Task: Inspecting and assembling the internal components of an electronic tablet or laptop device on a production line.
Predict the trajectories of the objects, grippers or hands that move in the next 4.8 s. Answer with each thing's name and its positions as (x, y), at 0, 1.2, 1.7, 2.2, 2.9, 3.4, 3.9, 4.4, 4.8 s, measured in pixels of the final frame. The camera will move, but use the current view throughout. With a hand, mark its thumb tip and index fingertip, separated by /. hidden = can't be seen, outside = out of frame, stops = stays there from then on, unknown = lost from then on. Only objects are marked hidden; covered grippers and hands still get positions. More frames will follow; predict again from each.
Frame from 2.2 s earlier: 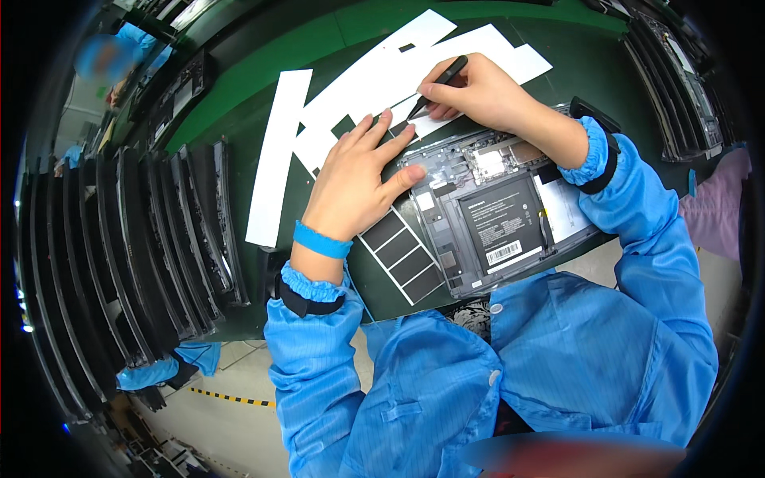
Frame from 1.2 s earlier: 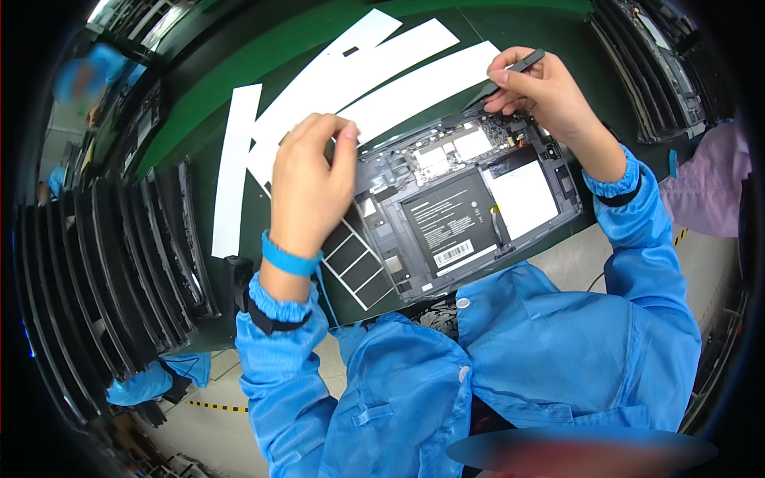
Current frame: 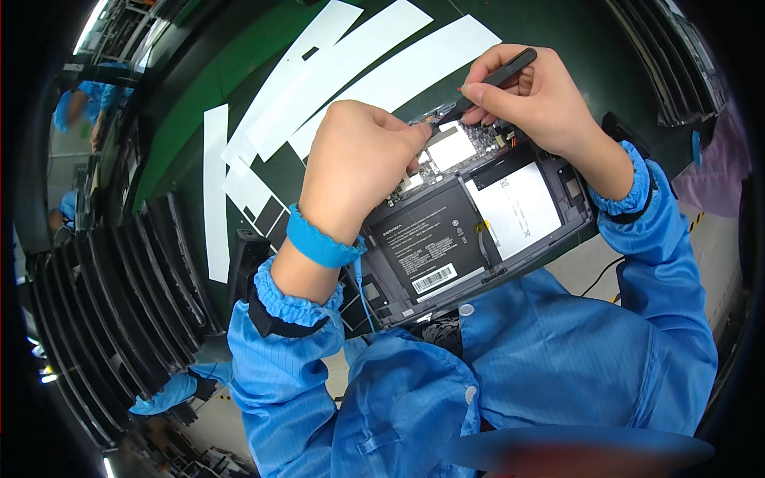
black tweezers: (488, 85) (507, 64) (430, 65) (259, 159) (436, 124) (453, 134) stops
small black sticker: (249, 214) (249, 214) (249, 214) (282, 199) (354, 172) (380, 177) (380, 176) (378, 175) hidden
left hand: (425, 132)/(405, 150) (435, 125)/(395, 150) (299, 251)/(291, 246) (295, 214)/(239, 181) (371, 254)/(347, 215) (421, 269)/(396, 216) (446, 261)/(401, 202) (443, 258)/(399, 206) (450, 246)/(411, 188)
right hand: (468, 89)/(469, 89) (476, 76)/(476, 76) (402, 65)/(399, 67) (249, 174)/(257, 162) (411, 125)/(405, 121) (429, 139)/(424, 133) (429, 138)/(422, 132) stops

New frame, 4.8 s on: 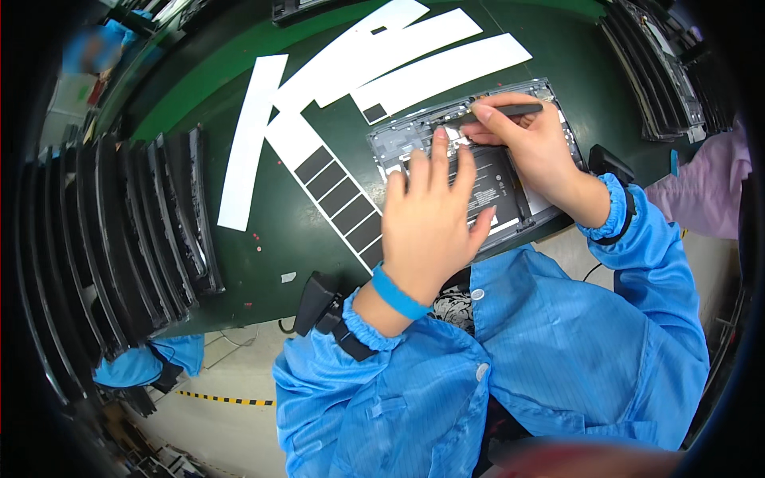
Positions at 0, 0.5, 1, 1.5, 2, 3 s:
black tweezers: (497, 111) (340, 111) (346, 111) (348, 106) (344, 111) (561, 83)
black rectangular sticker: (313, 165) hidden hidden hidden (322, 162) (540, 96)
left hand: (484, 206)/(461, 148) (355, 181)/(319, 154) (371, 189)/(317, 152) (370, 191)/(318, 152) (367, 190)/(314, 150) (545, 197)/(545, 157)
right hand: (481, 107)/(472, 103) (326, 126)/(336, 117) (331, 118)/(338, 114) (333, 117)/(339, 113) (330, 127)/(332, 118) (559, 79)/(545, 79)

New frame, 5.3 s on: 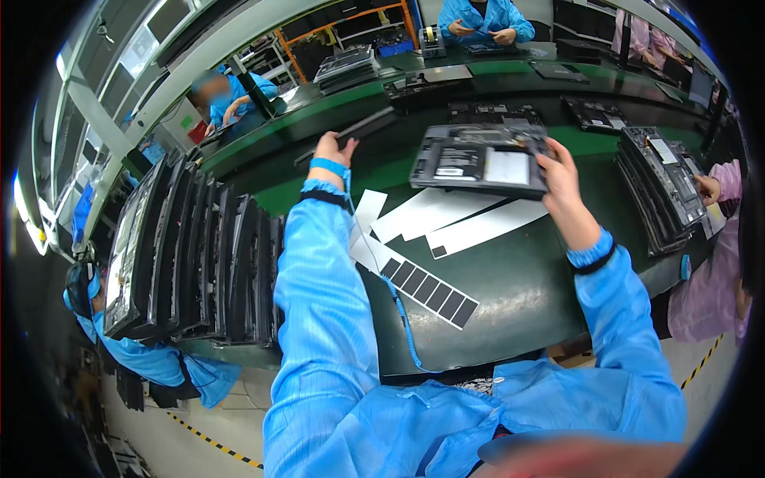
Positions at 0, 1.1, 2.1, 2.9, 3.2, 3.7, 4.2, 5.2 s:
black tweezers: hidden hidden (473, 215) (470, 224) (472, 219) (467, 225) (523, 205) (532, 229)
open tablet with exposed battery: (480, 160) (333, 178) stops
open tablet with exposed battery: (347, 134) (549, 252) (496, 304) stops
small black sticker: hidden hidden hidden (439, 249) (439, 249) (437, 248) (486, 236) (497, 253)
left hand: (309, 147)/(309, 143) (538, 329)/(516, 303) (436, 272)/(436, 250) (444, 281)/(447, 252) (442, 281)/(446, 254) unknown
right hand: (512, 151)/(518, 130) (622, 263)/(611, 252) (467, 209)/(461, 215) (461, 229)/(461, 225) (462, 222)/(461, 225) (458, 230)/(459, 227) (514, 204)/(508, 205) (521, 233)/(519, 232)

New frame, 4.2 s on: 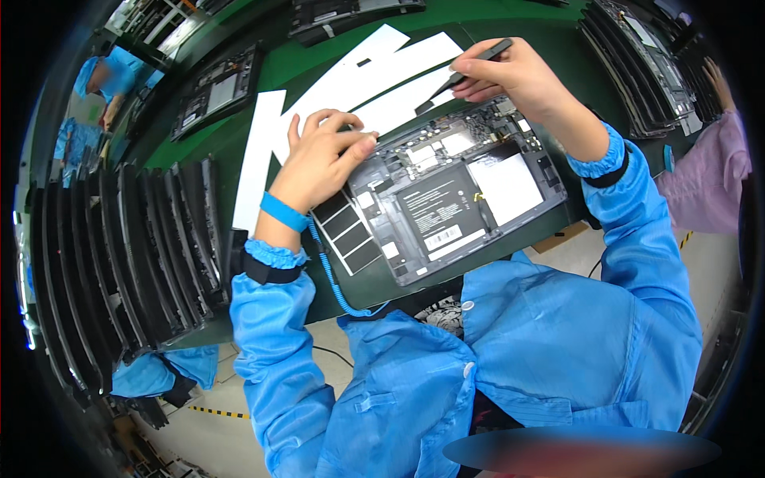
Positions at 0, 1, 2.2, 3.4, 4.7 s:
black tweezers: (471, 66) (487, 97) (350, 112) (367, 104) (448, 124)
small black sticker: (423, 108) (444, 129) hidden hidden hidden
small black sticker: hidden hidden (314, 167) (325, 151) (401, 159)
left hand: (370, 146)/(367, 140) (437, 130)/(422, 144) (330, 196)/(303, 165) (329, 196)/(305, 164) (421, 233)/(424, 188)
right hand: (457, 64)/(451, 68) (473, 101)/(469, 101) (339, 123)/(345, 121) (344, 111)/(343, 114) (434, 124)/(428, 125)

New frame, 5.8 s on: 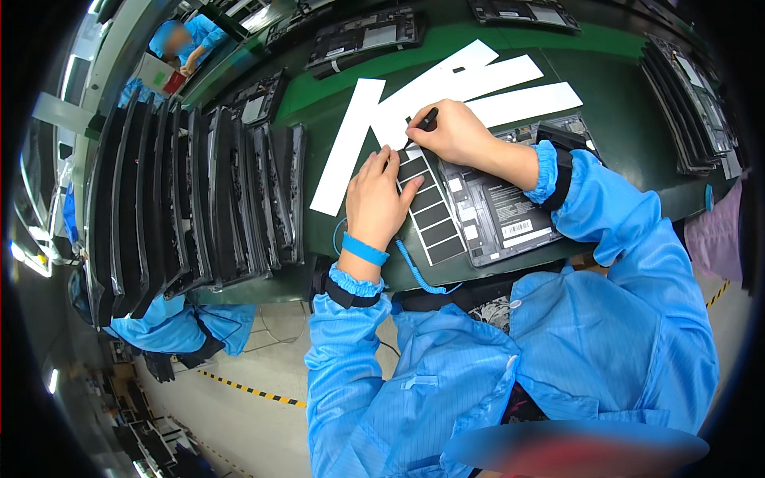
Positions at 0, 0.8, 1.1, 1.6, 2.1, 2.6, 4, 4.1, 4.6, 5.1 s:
black tweezers: (422, 125) (595, 111) (589, 123) (590, 116) (603, 165) hidden hidden (550, 52) (515, 69) (480, 87)
open tablet with exposed battery: (516, 194) (516, 194) (516, 194) (516, 194) (525, 190) (560, 114) hidden hidden (331, 47) (331, 47)
open tablet with exposed battery: (365, 39) (365, 39) (365, 39) (365, 39) (365, 39) (342, 44) (396, 16) (427, 40) (535, 179) (530, 183)
small black sticker: hidden (563, 127) (557, 141) hidden hidden hidden hidden hidden hidden hidden
left hand: (417, 178)/(392, 152) (570, 200)/(574, 166) (566, 210)/(576, 180) (568, 203)/(577, 164) (479, 246)/(465, 217) (328, 47)/(325, 49) (404, 30)/(400, 27) (459, 65)/(450, 58) (504, 278)/(499, 287) (436, 141)/(448, 120)
right hand: (411, 132)/(414, 128) (591, 107)/(580, 111) (584, 121)/(574, 121) (584, 113)/(572, 113) (600, 167)/(595, 152) (644, 145)/(639, 122) (519, 10)/(494, 15) (550, 34)/(522, 39) (604, 149)/(603, 123) (474, 85)/(474, 96)

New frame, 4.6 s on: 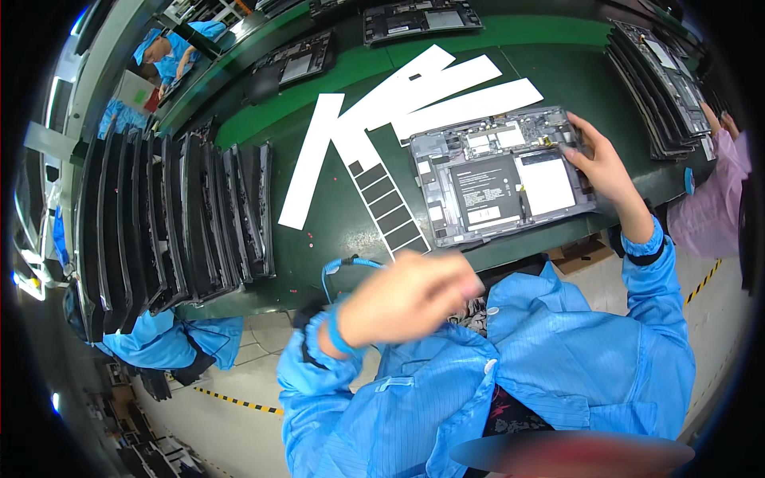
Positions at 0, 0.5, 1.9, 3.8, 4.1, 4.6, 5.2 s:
black tweezers: (471, 68) (437, 90) (537, 105) (419, 111) (372, 133) (375, 134) (406, 108)
small black sticker: (355, 167) (355, 167) (355, 167) (355, 167) (355, 167) (355, 167) (368, 145)
left hand: (466, 281)/(462, 289) (398, 149)/(408, 126) (480, 120)/(472, 132) (382, 200)/(345, 164) (386, 202)/(348, 161) (392, 201)/(348, 162) (388, 204)/(335, 156)
right hand: (571, 140)/(569, 113) (430, 89)/(432, 100) (536, 97)/(527, 100) (410, 121)/(411, 120) (360, 137)/(368, 134) (364, 136)/(373, 134) (389, 114)/(387, 118)

